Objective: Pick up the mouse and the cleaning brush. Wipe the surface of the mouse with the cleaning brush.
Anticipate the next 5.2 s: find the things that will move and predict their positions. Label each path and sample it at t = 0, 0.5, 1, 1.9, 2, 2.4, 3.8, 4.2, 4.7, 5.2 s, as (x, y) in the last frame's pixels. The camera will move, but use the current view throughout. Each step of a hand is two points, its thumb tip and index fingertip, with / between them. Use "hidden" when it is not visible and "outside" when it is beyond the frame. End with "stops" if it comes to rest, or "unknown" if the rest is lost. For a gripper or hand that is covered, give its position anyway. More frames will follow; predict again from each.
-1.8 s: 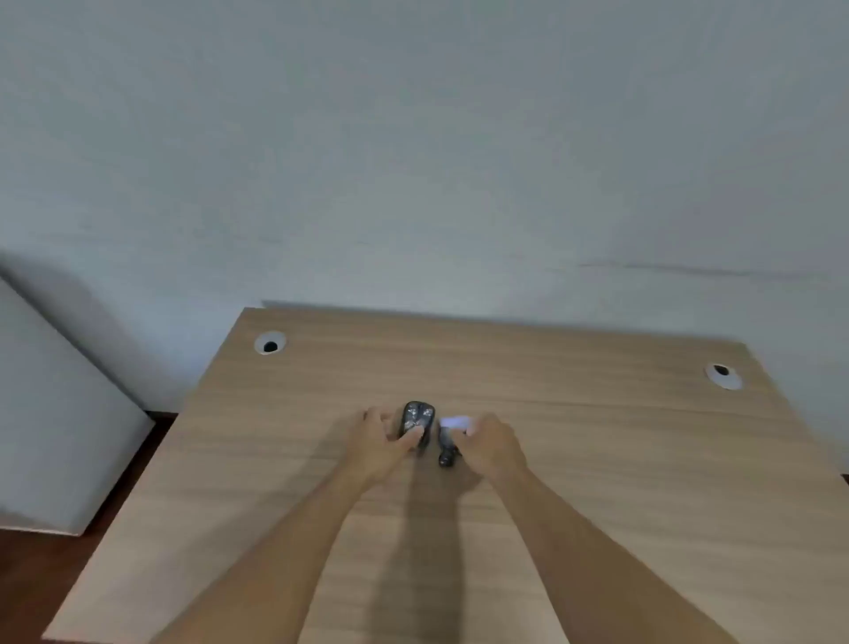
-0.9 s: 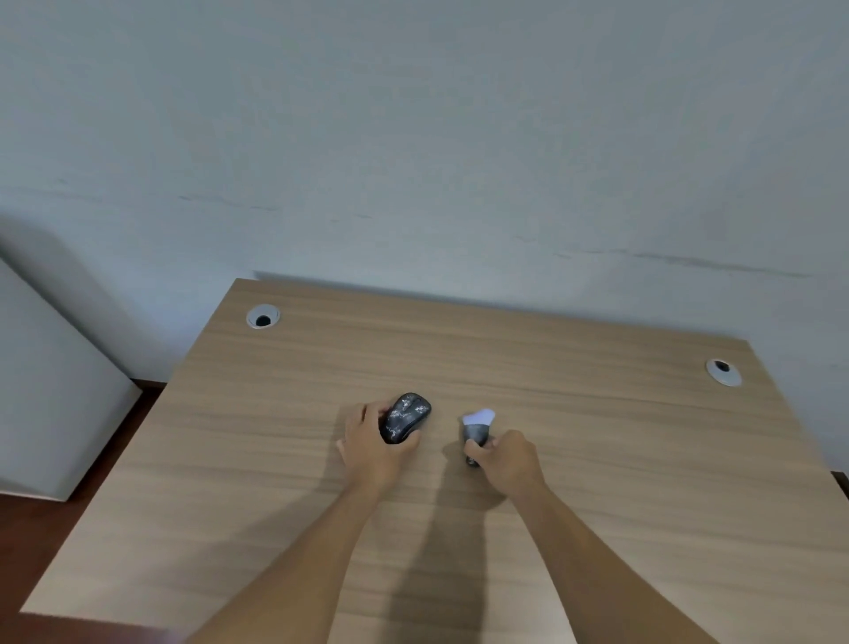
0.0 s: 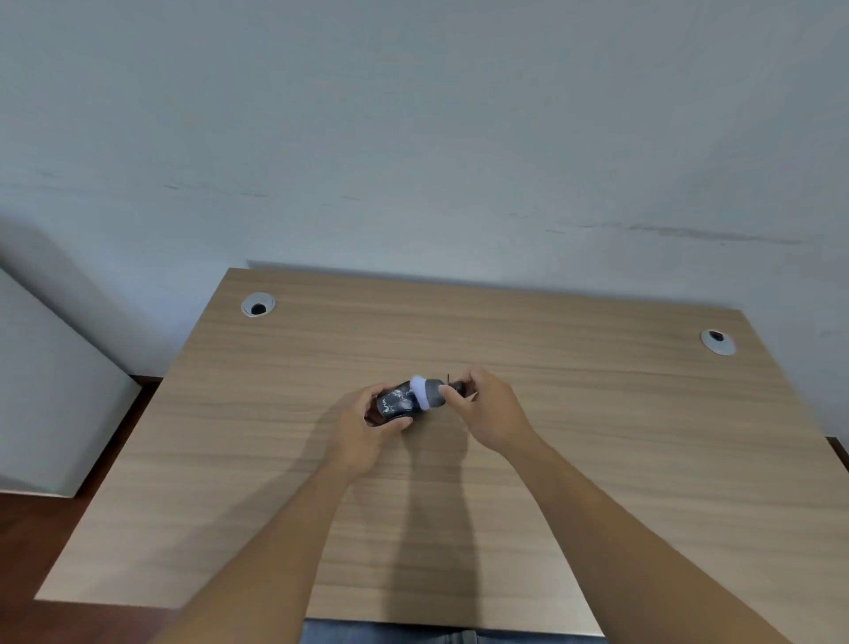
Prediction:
gray cleaning brush with white bristles: (435, 392) (432, 382) (437, 383) (439, 391) (447, 390) (391, 398) (408, 390) (451, 392) (443, 392) (440, 371)
left hand: (409, 427)/(396, 392) (410, 430)/(400, 393) (411, 428)/(400, 391) (413, 423)/(400, 389) (412, 423)/(401, 388) (409, 424)/(398, 406) (411, 421)/(398, 389) (408, 416)/(396, 387) (408, 412)/(396, 385) (405, 408)/(395, 380)
right hand: (446, 390)/(455, 394) (445, 376)/(455, 384) (449, 376)/(461, 386) (442, 385)/(455, 395) (453, 383)/(467, 395) (397, 390)/(414, 395) (420, 382)/(441, 395) (458, 384)/(477, 397) (450, 384)/(470, 398) (449, 371)/(459, 381)

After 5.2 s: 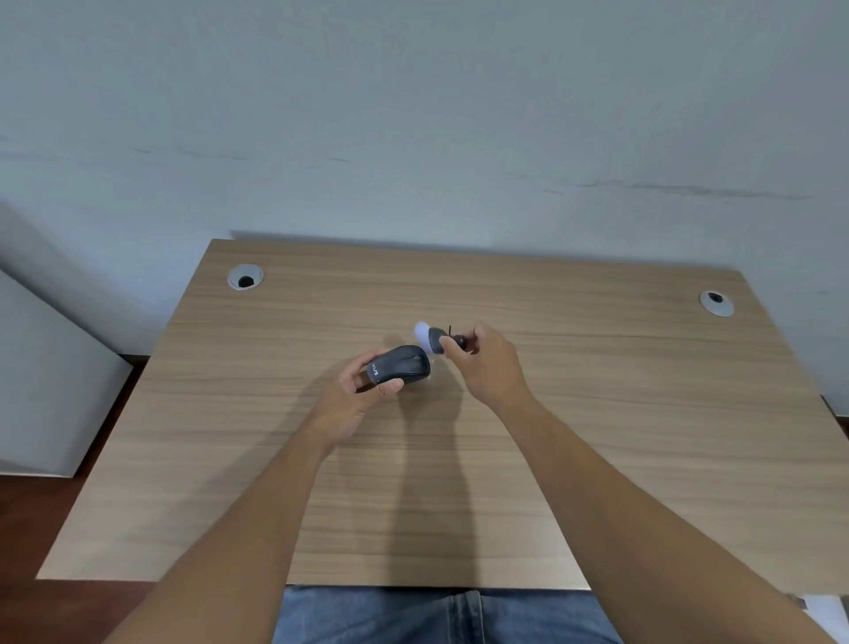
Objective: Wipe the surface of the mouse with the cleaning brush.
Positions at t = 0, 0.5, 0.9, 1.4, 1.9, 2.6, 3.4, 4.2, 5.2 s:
gray cleaning brush with white bristles: (438, 340) (447, 348) (445, 347) (450, 350) (444, 363) (452, 351) (436, 349) (416, 361) (412, 358)
left hand: (402, 378)/(392, 350) (400, 381)/(388, 351) (400, 376)/(393, 352) (401, 378)/(393, 354) (398, 377)/(389, 354) (397, 381)/(386, 351) (396, 389)/(390, 357) (390, 369)/(390, 354) (405, 384)/(396, 369)
right hand: (447, 339)/(457, 349) (454, 353)/(466, 361) (452, 356)/(466, 366) (457, 350)/(471, 359) (453, 359)/(472, 365) (460, 350)/(472, 361) (445, 347)/(455, 355) (427, 350)/(439, 364) (422, 349)/(435, 358)

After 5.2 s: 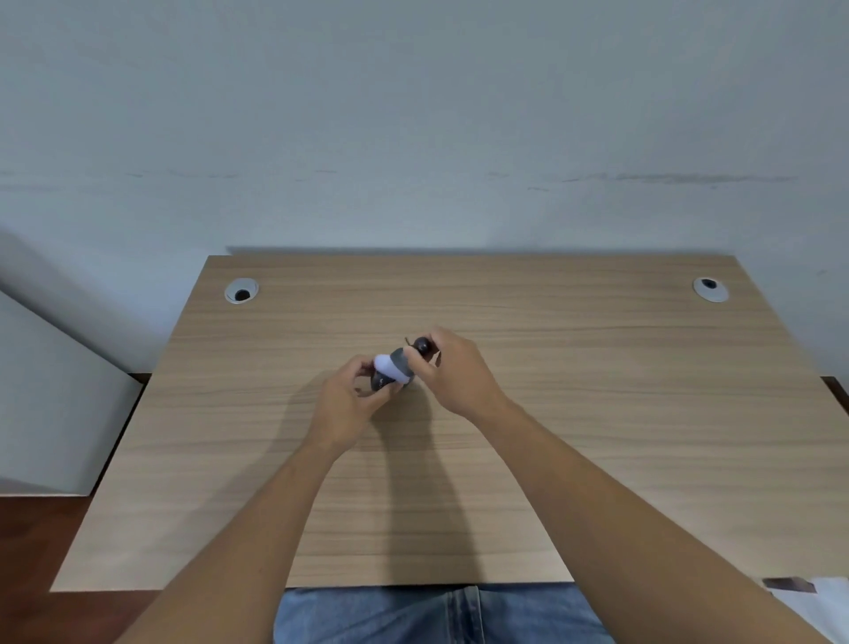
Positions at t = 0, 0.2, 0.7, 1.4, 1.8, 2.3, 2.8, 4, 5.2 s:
black computer mouse: (387, 380) (388, 374) (388, 371) (386, 377) (386, 367) (391, 364) (387, 362) (385, 361) (390, 367)
gray cleaning brush with white bristles: (402, 360) (418, 350) (429, 350) (413, 360) (421, 352) (423, 347) (428, 348) (424, 355) (432, 342)
left hand: (397, 386)/(388, 372) (394, 390)/(383, 371) (391, 392)/(379, 374) (395, 394)/(382, 380) (389, 368)/(377, 363) (390, 362)/(392, 367) (381, 358)/(387, 366) (384, 362)/(387, 364) (396, 376)/(394, 361)
right hand: (411, 350)/(424, 358) (427, 340)/(440, 351) (442, 343)/(460, 360) (425, 351)/(444, 367) (434, 344)/(452, 360) (434, 342)/(447, 355) (437, 344)/(447, 355) (432, 349)/(444, 360) (445, 334)/(456, 352)

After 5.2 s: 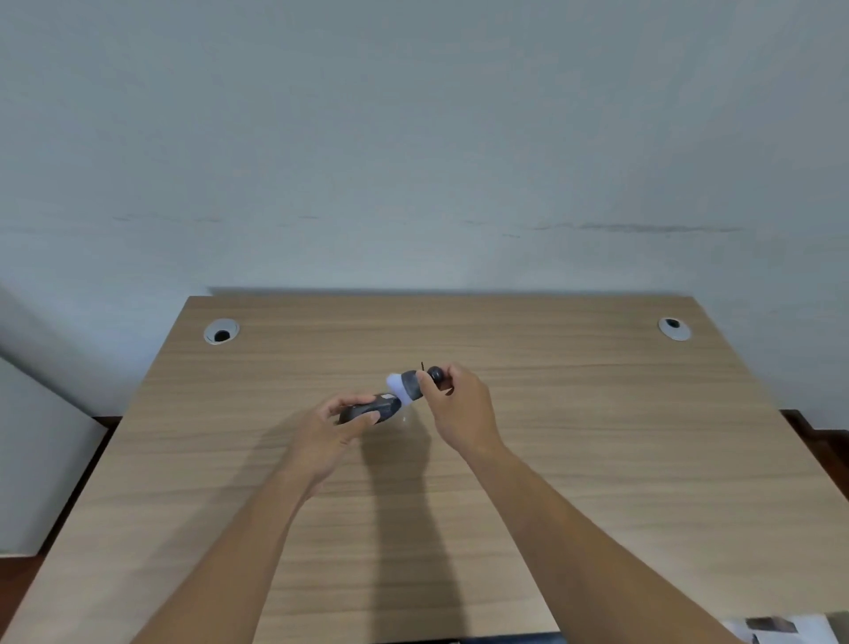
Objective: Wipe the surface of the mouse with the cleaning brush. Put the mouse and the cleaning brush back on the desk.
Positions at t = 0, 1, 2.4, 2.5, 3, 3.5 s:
black computer mouse: (370, 409) (377, 397) (359, 377) (362, 392) (367, 414) (379, 420)
gray cleaning brush with white bristles: (413, 384) (409, 374) (426, 370) (430, 371) (436, 402) (423, 409)
left hand: (377, 418)/(374, 403) (381, 421)/(356, 364) (341, 363)/(354, 380) (344, 380)/(358, 400) (347, 406)/(368, 421) (369, 409)/(367, 442)
right hand: (425, 375)/(436, 393) (423, 363)/(431, 379) (439, 370)/(448, 388) (445, 373)/(452, 390) (452, 410)/(446, 427) (437, 425)/(427, 439)

